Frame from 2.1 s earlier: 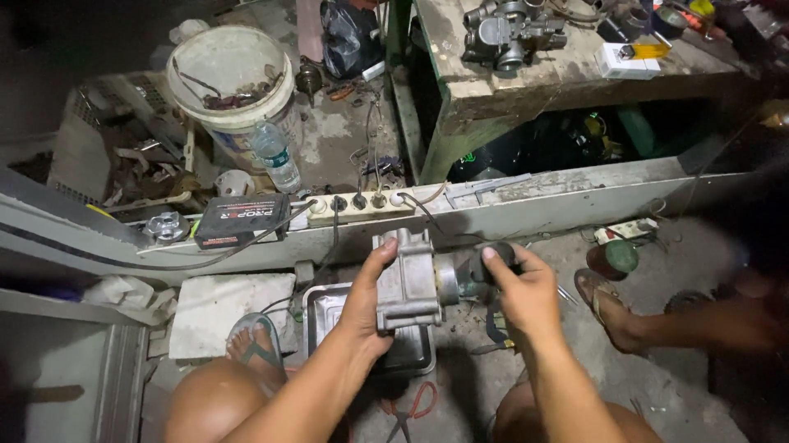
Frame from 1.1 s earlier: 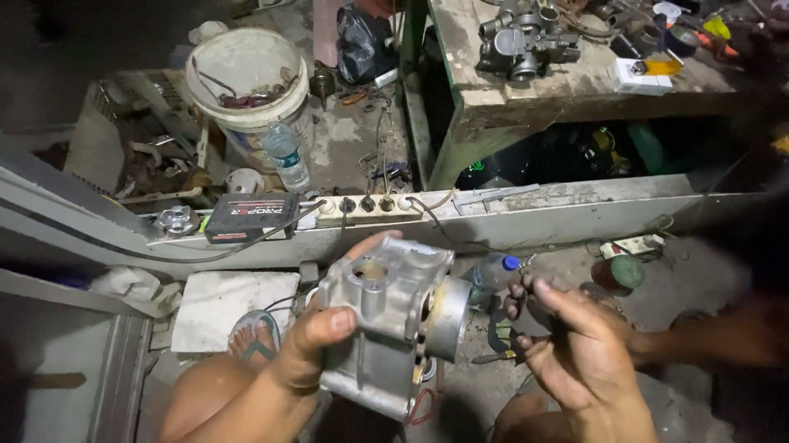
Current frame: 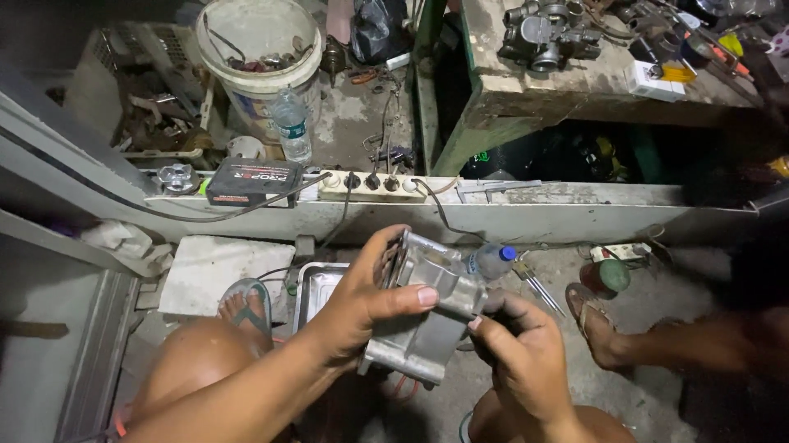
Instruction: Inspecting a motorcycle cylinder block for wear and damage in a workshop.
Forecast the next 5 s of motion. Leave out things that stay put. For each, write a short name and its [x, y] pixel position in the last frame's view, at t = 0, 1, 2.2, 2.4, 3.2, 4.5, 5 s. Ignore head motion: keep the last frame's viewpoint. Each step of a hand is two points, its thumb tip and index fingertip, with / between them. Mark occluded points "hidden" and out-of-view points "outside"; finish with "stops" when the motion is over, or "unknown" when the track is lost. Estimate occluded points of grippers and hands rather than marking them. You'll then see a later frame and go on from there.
silver motorcycle cylinder block: [422, 308] [445, 300] [422, 294] [426, 302] [424, 315] [428, 318] [414, 301]
dark gray sandpaper piece: [488, 315] hidden [501, 268] [455, 314] [457, 315] [483, 324] [503, 306]
left hand: [422, 301]/[414, 231] [449, 358]/[428, 221] [433, 254]/[442, 267] [423, 271]/[399, 268] [431, 287]/[400, 271] [431, 288]/[416, 270] [399, 262]/[429, 262]
right hand: [480, 327]/[472, 311] [498, 327]/[472, 308] [510, 276]/[520, 245] [470, 319]/[464, 303] [458, 325]/[471, 312] [472, 318]/[478, 317] [508, 296]/[509, 296]

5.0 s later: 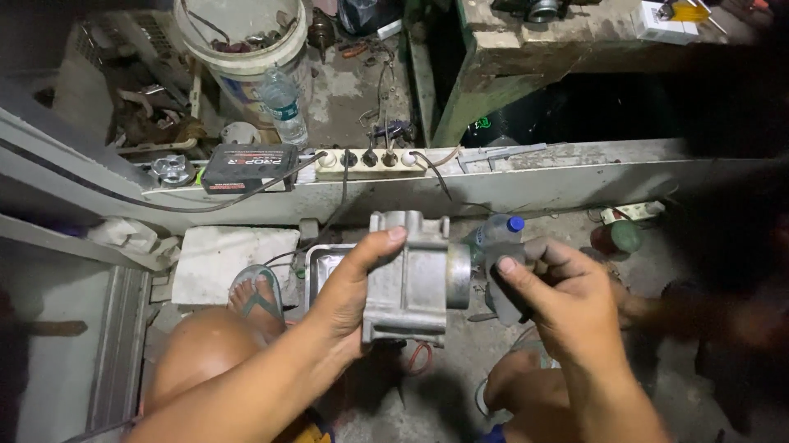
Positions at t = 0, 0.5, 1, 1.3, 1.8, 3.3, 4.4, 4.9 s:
silver motorcycle cylinder block: [411, 278] [419, 281] [422, 290] [430, 291] [431, 274] [416, 261] stops
dark gray sandpaper piece: [505, 278] [482, 273] [477, 270] [486, 243] [487, 244] [486, 251] [470, 243] [465, 238]
left hand: [390, 239]/[425, 236] [404, 248]/[416, 244] [408, 260]/[408, 237] [417, 262]/[414, 239] [439, 241]/[412, 223] [404, 216]/[427, 219] [408, 219]/[431, 230] [411, 219]/[427, 234]
right hand: [511, 266]/[511, 267] [472, 286]/[477, 255] [468, 270]/[470, 230] [475, 259]/[488, 213] [474, 255]/[485, 208] [460, 262]/[475, 204] [458, 251]/[462, 212] [451, 257]/[462, 217]

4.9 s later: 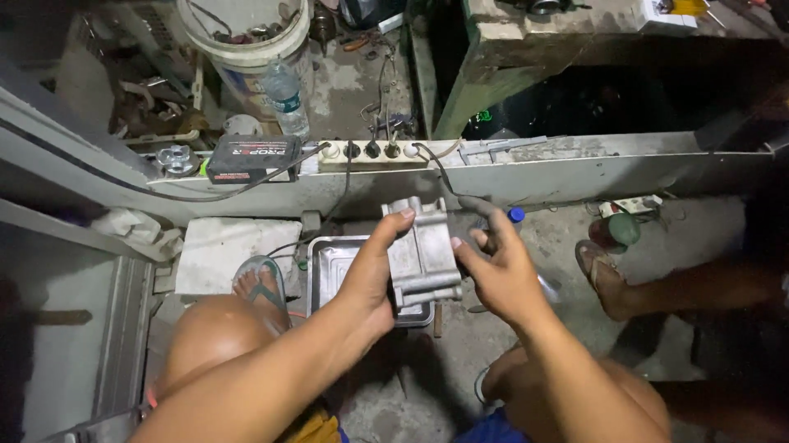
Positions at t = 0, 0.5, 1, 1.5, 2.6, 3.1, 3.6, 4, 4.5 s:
silver motorcycle cylinder block: [422, 252] [429, 296] [427, 348] [421, 350] [436, 254] [431, 247] [431, 243] [431, 251] [428, 235]
dark gray sandpaper piece: [467, 229] hidden hidden hidden [474, 246] [469, 232] stops
left hand: [416, 208]/[430, 224] [425, 261]/[436, 270] [415, 319]/[372, 326] [407, 318]/[391, 342] [441, 214]/[426, 231] [427, 194]/[422, 223] [412, 212]/[426, 221] [427, 199]/[404, 237] [434, 198]/[434, 209]
right hand: [453, 248]/[464, 208] [453, 295]/[454, 279] [446, 341]/[463, 312] [434, 339]/[438, 311] [461, 262]/[466, 227] [455, 244]/[458, 217] [449, 238]/[456, 217] [448, 231]/[452, 230] [450, 240]/[455, 212]

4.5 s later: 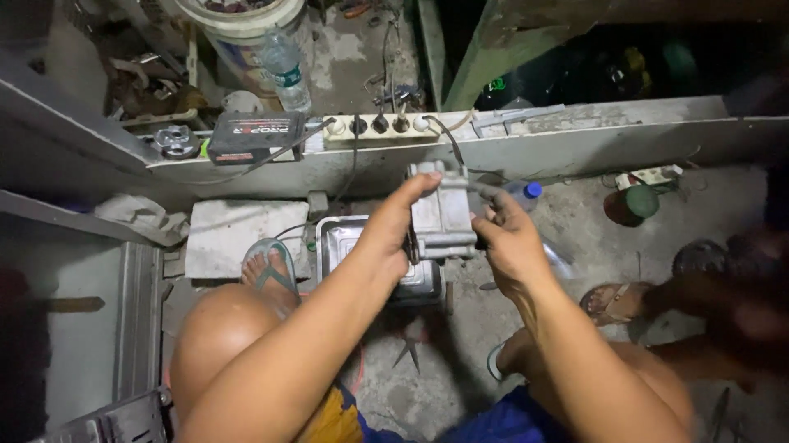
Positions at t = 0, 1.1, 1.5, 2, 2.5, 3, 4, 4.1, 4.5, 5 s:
silver motorcycle cylinder block: [441, 213] [435, 216] [434, 217] [437, 217] [440, 217] [442, 213] [457, 220] [459, 220] [457, 221] [454, 214]
dark gray sandpaper piece: [482, 207] [474, 202] [472, 202] [476, 203] [478, 202] [486, 200] [506, 193] [507, 193] [505, 195] [500, 200]
left hand: [449, 172]/[447, 185] [428, 174]/[431, 188] [430, 175]/[434, 189] [431, 174]/[434, 192] [433, 175]/[434, 193] [439, 179]/[444, 182] [465, 191]/[427, 180] [470, 195]/[434, 185] [477, 192]/[436, 185] [467, 185]/[430, 182]
right hand: [464, 217]/[468, 188] [461, 210]/[472, 189] [460, 211]/[467, 194] [467, 221]/[465, 195] [475, 228]/[469, 200] [473, 219]/[483, 175] [494, 198]/[507, 163] [498, 201]/[508, 166] [489, 209]/[500, 173] [477, 210]/[496, 169]

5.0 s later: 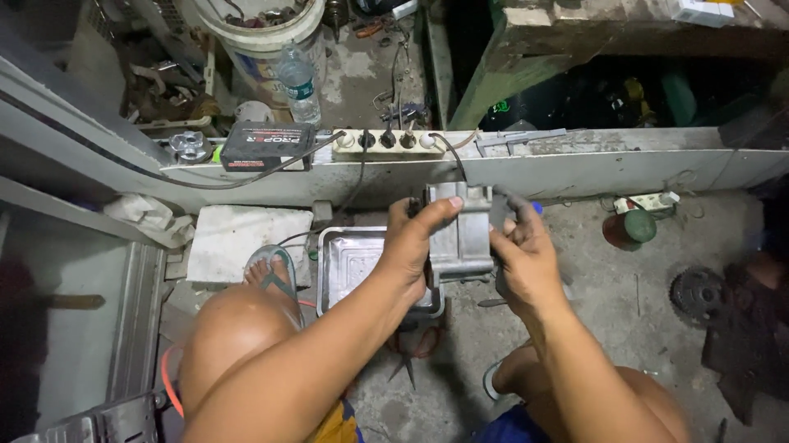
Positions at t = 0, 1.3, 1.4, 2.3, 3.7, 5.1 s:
silver motorcycle cylinder block: [459, 230] [469, 242] [472, 244] [478, 249] [471, 216] [464, 222]
dark gray sandpaper piece: [503, 218] [511, 240] [514, 244] [518, 237] [510, 201] [501, 212]
left hand: [472, 203]/[436, 199] [496, 223]/[434, 194] [495, 223]/[442, 198] [474, 225]/[477, 228] [502, 173]/[443, 182] [482, 195]/[469, 200]
right hand: [480, 227]/[499, 188] [499, 242]/[511, 193] [503, 243]/[509, 197] [498, 243]/[516, 210] [496, 202]/[503, 174] [492, 218]/[498, 206]

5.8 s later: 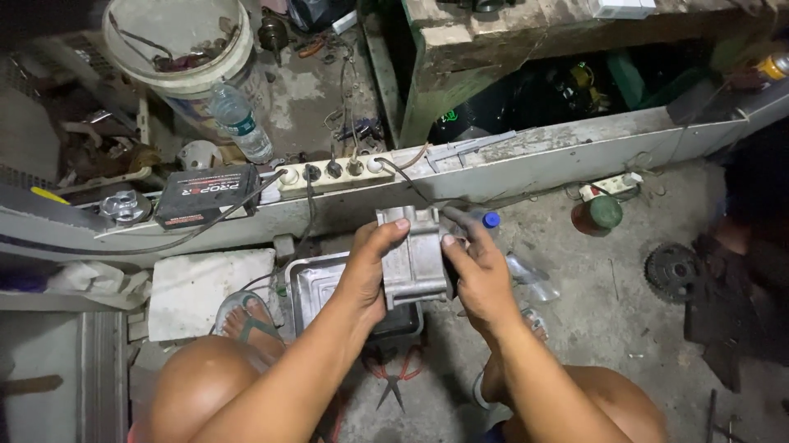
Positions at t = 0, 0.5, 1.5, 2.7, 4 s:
silver motorcycle cylinder block: [413, 256] [412, 258] [440, 248] [409, 247] [448, 278]
dark gray sandpaper piece: [452, 240] [454, 231] [481, 227] [511, 237] [488, 240]
left hand: [410, 225]/[406, 222] [405, 227]/[401, 228] [467, 312]/[394, 190] [376, 267]/[398, 173] [467, 345]/[416, 222]
right hand: [447, 241]/[448, 211] [444, 232]/[455, 199] [470, 229]/[471, 197] [523, 203]/[503, 209] [481, 230]/[463, 232]

